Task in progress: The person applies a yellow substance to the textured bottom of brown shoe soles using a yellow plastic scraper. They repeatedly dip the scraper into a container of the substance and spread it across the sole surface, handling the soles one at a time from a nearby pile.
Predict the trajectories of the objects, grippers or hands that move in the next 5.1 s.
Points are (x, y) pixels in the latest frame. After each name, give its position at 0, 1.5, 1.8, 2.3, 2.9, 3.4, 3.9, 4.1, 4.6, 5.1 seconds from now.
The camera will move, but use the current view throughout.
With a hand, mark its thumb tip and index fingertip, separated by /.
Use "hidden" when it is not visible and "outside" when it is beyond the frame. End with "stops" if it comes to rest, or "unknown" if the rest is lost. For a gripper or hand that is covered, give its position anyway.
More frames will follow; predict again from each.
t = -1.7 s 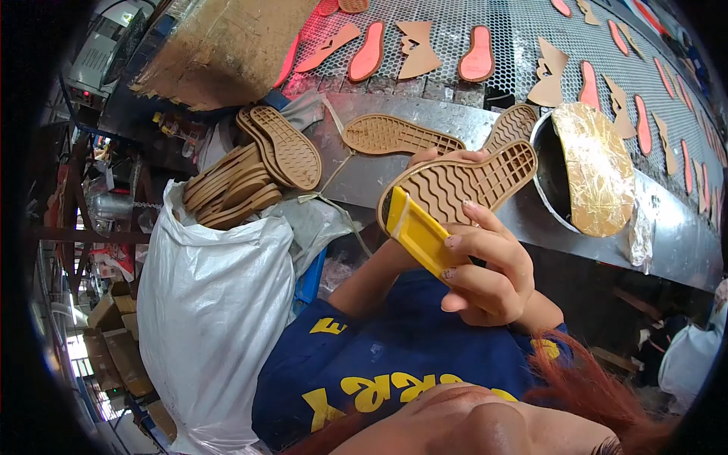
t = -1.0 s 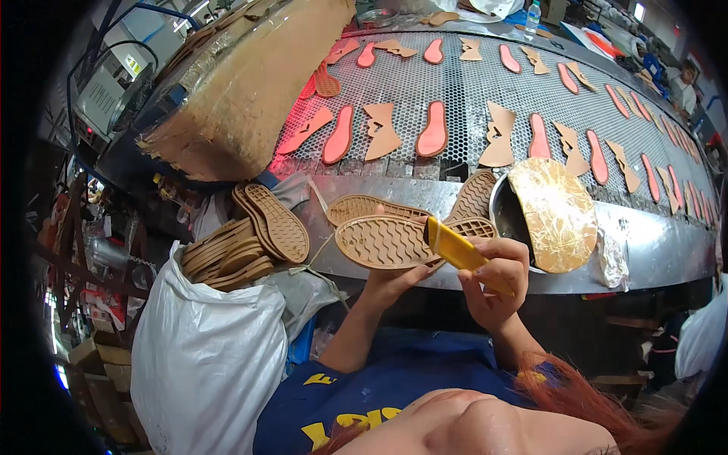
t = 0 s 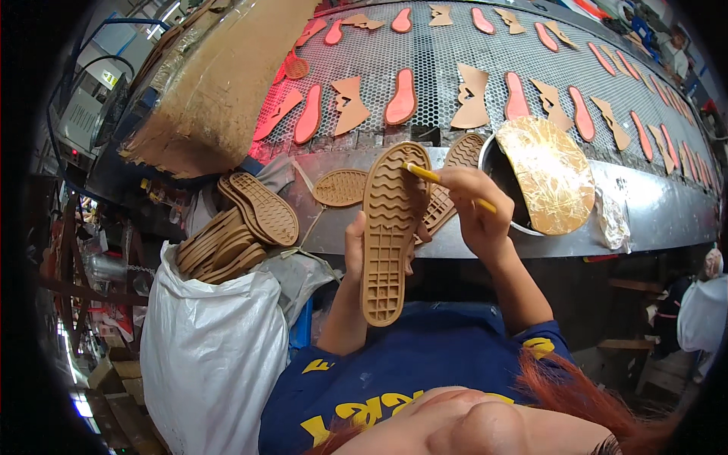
brown shoe sole: (390, 227) (365, 227) (355, 208) (352, 221) (353, 220) (375, 221) (365, 217) (374, 220) (363, 214) (367, 209)
yellow plastic scraper brush: (428, 175) (420, 154) (475, 166) (549, 188) stops
white rag: (613, 216) (613, 216) (613, 216) (612, 225) (610, 216) (483, 294) (406, 283) (405, 284) (404, 295) (405, 317)
left hand: (353, 208)/(409, 208) (339, 203)/(385, 192) (345, 229)/(333, 185) (382, 256)/(311, 191) (381, 255)/(314, 185) (413, 258)/(337, 178) (421, 238)/(346, 184) (421, 229)/(344, 195) (413, 191)/(341, 214) (407, 204)/(356, 179)
right hand: (452, 188)/(446, 177) (443, 187)/(442, 168) (532, 173)/(527, 148) (598, 216)/(609, 203) (619, 217)/(616, 211) (512, 269)/(506, 281) (408, 289)/(409, 278) (410, 288)/(405, 281) (397, 303)/(401, 297) (428, 327)/(425, 310)

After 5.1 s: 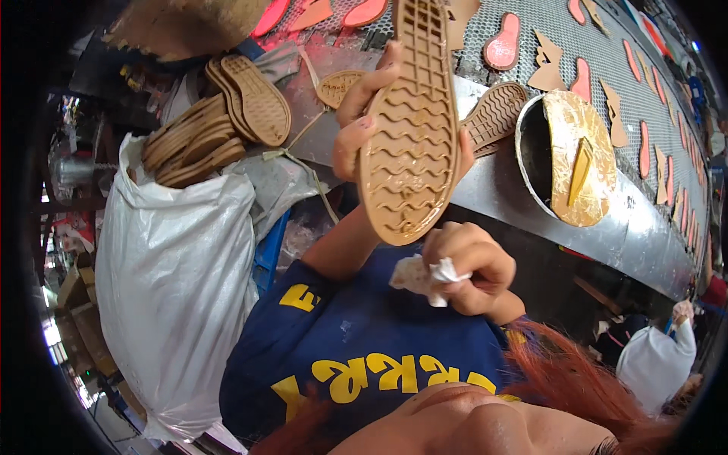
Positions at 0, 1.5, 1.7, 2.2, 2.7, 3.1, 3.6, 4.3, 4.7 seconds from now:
brown shoe sole: (413, 127) outside stops
yellow plastic scraper brush: (580, 171) (581, 173) (587, 164) (597, 166) (573, 173) (566, 165) (567, 148) (532, 142) (521, 147)
white rag: (428, 278) (631, 230) stops
brown shoe sole: (340, 88) (379, 97) (384, 95) (357, 84) (377, 56) (309, 69) (418, 143) (471, 182) (471, 190)
left hand: (454, 134)/(411, 84) (355, 106)/(320, 72) (358, 100)/(323, 62) (326, 72)/(304, 59) (387, 85)/(381, 80) (335, 100)/(347, 73) (380, 160)/(422, 137) (426, 195)/(469, 165) (423, 211)/(467, 168)
right hand: (445, 291)/(450, 273) (586, 168)/(603, 168) (573, 171)/(599, 169) (591, 180)/(598, 173) (570, 175)/(579, 169) (564, 172)/(569, 163) (591, 170)/(588, 154) (543, 214)/(538, 183) (533, 213)/(529, 189)

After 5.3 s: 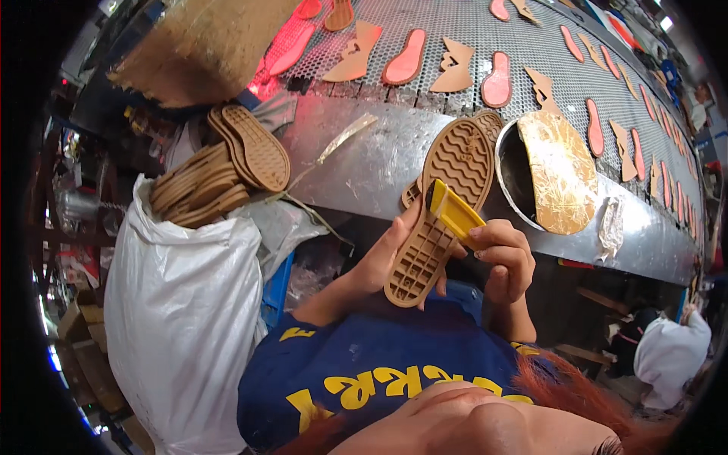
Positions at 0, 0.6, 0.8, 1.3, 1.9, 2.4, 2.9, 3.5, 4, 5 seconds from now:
yellow plastic scraper brush: (457, 214) (432, 257) (436, 263) (445, 263) (544, 172) (531, 177) (521, 181) (502, 185) (502, 175) (501, 196)
brown shoe sole: (441, 210) (429, 187) (435, 188) (452, 204) (423, 172) (366, 189) (370, 180) (391, 198) (402, 212) (421, 218)
left hand: (394, 211)/(440, 192) (374, 177)/(438, 169) (379, 173)/(445, 170) (395, 171)/(454, 181) (387, 173)/(436, 170) (409, 202)/(385, 152) (352, 215)/(333, 134) (413, 261)/(344, 170) (418, 292)/(341, 190) (436, 287)/(369, 203)
right hand: (498, 269)/(484, 251) (484, 310)/(468, 287) (501, 310)/(477, 292) (535, 260)/(506, 275) (566, 200)/(566, 188) (534, 183)/(532, 173) (535, 184)/(531, 178) (522, 238)/(519, 211) (514, 225)/(514, 200) (504, 257)/(514, 224)

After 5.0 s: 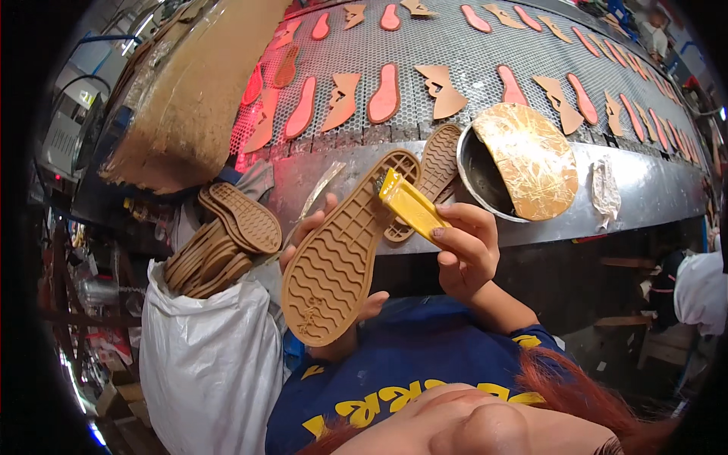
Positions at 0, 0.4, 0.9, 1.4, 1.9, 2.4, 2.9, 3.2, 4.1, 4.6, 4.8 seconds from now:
yellow plastic scraper brush: (413, 206) (367, 243) (343, 265) (339, 285) (355, 285) (356, 294) (418, 227) (398, 224) (362, 224) (363, 255) (363, 222)
brown shoe sole: (345, 247) (319, 259) (314, 251) (297, 262) (312, 265) (305, 263) (305, 251) (316, 262) (329, 262) (336, 250) (344, 254)
left hand: (386, 303)/(291, 246) (323, 276)/(310, 207) (293, 249)/(309, 204) (304, 246)/(317, 202) (369, 288)/(334, 210) (345, 263)/(324, 205) (382, 297)/(299, 227) (392, 301)/(304, 236) (307, 186)/(370, 176) (325, 187)/(368, 172) (324, 187)/(364, 172)
right hand: (433, 260)/(437, 227) (389, 301)/(392, 264) (373, 324)/(372, 284) (379, 343)/(370, 297) (405, 320)/(394, 291) (404, 315)/(408, 306) (428, 276)/(447, 242) (415, 280)/(424, 243) (394, 237)/(383, 236) stops

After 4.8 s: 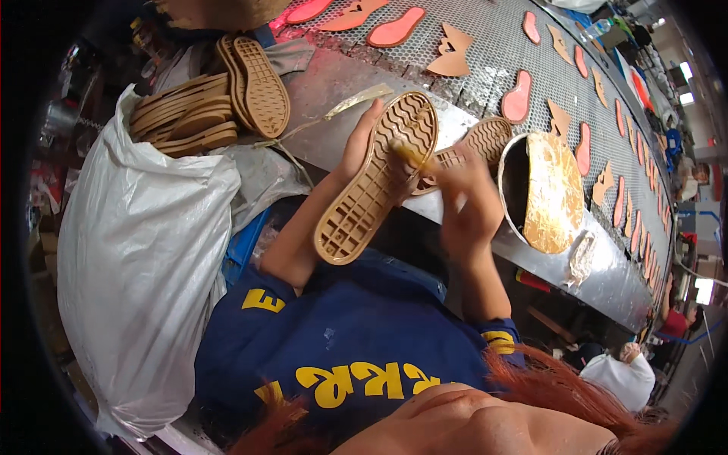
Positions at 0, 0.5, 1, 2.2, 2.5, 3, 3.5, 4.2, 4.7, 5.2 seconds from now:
yellow plastic scraper brush: (414, 157) (480, 157) (548, 207) (517, 196) (541, 184) (528, 179) (514, 173) (467, 205) (432, 229) (445, 234)
brown shoe sole: (378, 177) (408, 189) outside outside stops
brown shoe sole: (478, 144) (478, 144) (478, 144) (409, 126) (427, 150) (461, 189) (467, 199) (455, 182) (444, 161) (446, 168)
left hand: (372, 98)/(420, 108) (371, 117)/(425, 132) (418, 18)/(428, 20) (403, 212)/(419, 158) (389, 180)/(418, 176) (424, 197)/(448, 207) (430, 209)/(450, 216) (412, 178)/(446, 195) (387, 143)/(442, 170) (384, 134)/(444, 166)
right hand: (438, 186)/(430, 180) (504, 189)/(516, 171) (562, 232)/(569, 225) (529, 203)/(531, 199) (561, 204)/(557, 194) (524, 215)/(533, 203) (496, 206)/(512, 196) (471, 235)/(481, 227) (431, 263)/(450, 251) (470, 259)/(470, 249)

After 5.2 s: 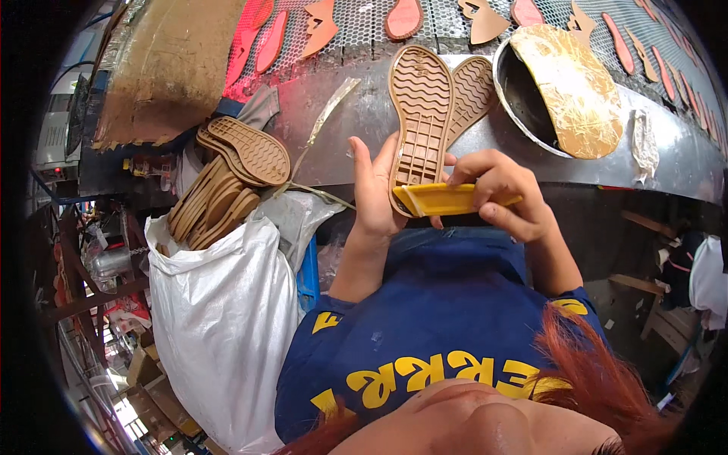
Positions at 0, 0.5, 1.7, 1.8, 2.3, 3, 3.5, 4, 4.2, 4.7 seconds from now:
yellow plastic scraper brush: (441, 199) (453, 189) (490, 123) (476, 134) (445, 135) (376, 214) (378, 230) (380, 228) (387, 228) (381, 232)
brown shoe sole: (421, 129) (442, 139) (361, 174) (364, 180) (377, 197) (390, 182) (411, 190) (413, 190) stops
left hand: (343, 136)/(425, 126) (358, 136)/(442, 134) (399, 166)/(342, 128) (407, 170)/(348, 130) (419, 188)/(373, 138) (432, 172)/(384, 126) (389, 163)/(422, 145) (395, 168)/(427, 142) (405, 178)/(429, 145) (405, 159)/(439, 147)
right hand: (479, 212)/(479, 201) (498, 168)/(491, 167) (525, 152)/(529, 133) (496, 177)/(509, 147) (458, 187)/(474, 152) (405, 285)/(409, 239) (408, 297)/(409, 258) (418, 303)/(416, 255) (430, 300)/(426, 247) (432, 310)/(427, 254)

